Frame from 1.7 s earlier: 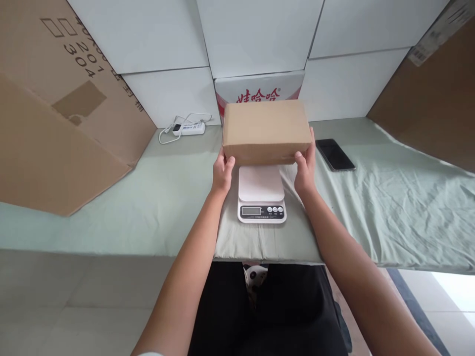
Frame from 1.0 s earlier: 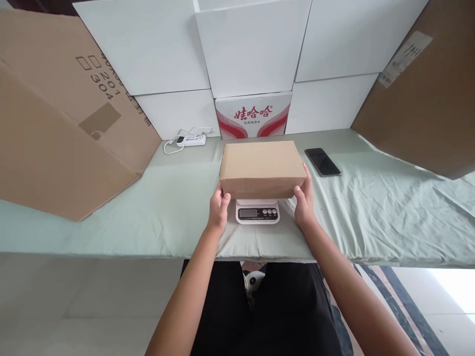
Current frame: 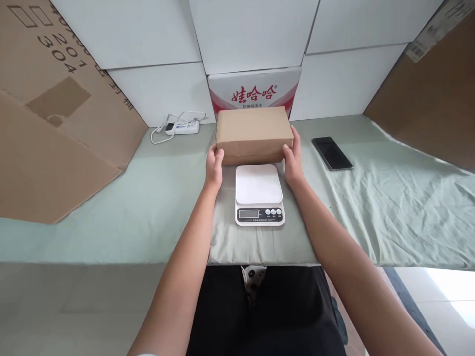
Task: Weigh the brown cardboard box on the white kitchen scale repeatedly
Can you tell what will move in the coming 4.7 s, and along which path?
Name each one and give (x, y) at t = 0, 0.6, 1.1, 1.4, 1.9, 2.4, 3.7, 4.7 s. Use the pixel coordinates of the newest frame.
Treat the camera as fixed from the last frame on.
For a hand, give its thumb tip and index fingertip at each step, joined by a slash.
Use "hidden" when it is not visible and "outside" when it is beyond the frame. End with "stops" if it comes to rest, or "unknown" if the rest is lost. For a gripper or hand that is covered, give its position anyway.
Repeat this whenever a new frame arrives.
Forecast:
small brown cardboard box: (254, 135) (256, 142) (256, 141) (256, 141) (257, 142) (267, 159) (259, 126) (257, 141)
left hand: (220, 148)/(221, 145) (224, 148)/(225, 147) (218, 148)/(222, 143) (223, 148)/(228, 145) (224, 149)/(229, 145) (218, 190)/(224, 171) (219, 149)/(222, 135) (197, 145)/(198, 138)
right hand: (283, 146)/(288, 125) (281, 147)/(288, 131) (283, 148)/(291, 128) (282, 147)/(288, 128) (281, 148)/(286, 128) (302, 180)/(313, 147) (298, 139)/(303, 108) (301, 142)/(303, 126)

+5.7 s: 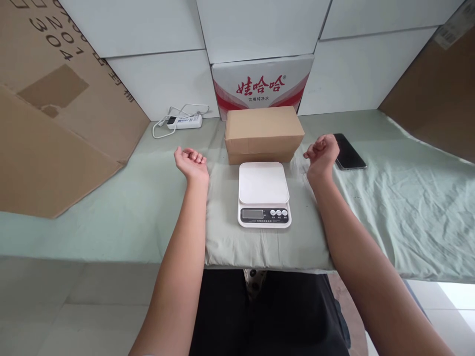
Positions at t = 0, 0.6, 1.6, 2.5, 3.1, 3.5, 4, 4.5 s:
small brown cardboard box: (263, 134) (263, 134) (263, 134) (267, 130) (275, 162) (276, 163) (274, 157) (265, 130)
right hand: (328, 128)/(320, 146) (223, 235)/(238, 224) (320, 125)/(309, 148) (299, 139)/(293, 121) (311, 183)/(321, 147) (323, 182)/(334, 145) (318, 177)/(326, 137) (290, 144)/(303, 117)

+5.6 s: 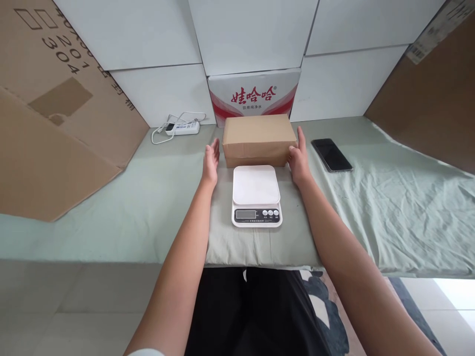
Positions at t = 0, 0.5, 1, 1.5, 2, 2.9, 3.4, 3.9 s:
small brown cardboard box: (259, 140) (259, 139) (264, 156) (265, 162) (262, 160) (260, 141) stops
left hand: (204, 141)/(219, 136) (218, 144)/(232, 139) (208, 183)/(228, 166) (210, 184)/(230, 172) (203, 180)/(225, 164) (215, 142)/(228, 143) (199, 142)/(211, 140) (214, 144)/(225, 143)
right hand: (285, 147)/(293, 126) (281, 148)/(289, 124) (297, 178)/(308, 143) (301, 177)/(308, 148) (312, 172)/(311, 142) (285, 147)/(286, 131) (297, 143)/(299, 132) (292, 148)/(290, 134)

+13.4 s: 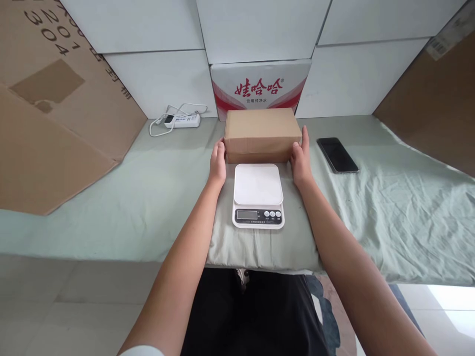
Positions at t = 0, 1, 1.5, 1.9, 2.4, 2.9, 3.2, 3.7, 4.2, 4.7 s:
small brown cardboard box: (262, 135) (268, 161) (270, 165) (274, 145) (261, 133) (266, 137) (264, 137) (263, 138) (267, 145) (266, 165)
left hand: (219, 140)/(227, 137) (218, 185)/(227, 176) (217, 188)/(225, 169) (209, 173)/(223, 157) (218, 143)/(227, 139) (223, 142)/(233, 141) (222, 143)/(231, 142) (222, 143)/(232, 142) (223, 164)/(229, 147) (215, 188)/(223, 171)
right hand: (291, 144)/(299, 125) (301, 185)/(317, 152) (307, 187)/(321, 155) (321, 174)/(337, 133) (290, 144)/(300, 121) (293, 142)/(304, 124) (291, 143)/(302, 126) (288, 144)/(297, 128) (306, 159)/(317, 129) (309, 179)/(312, 145)

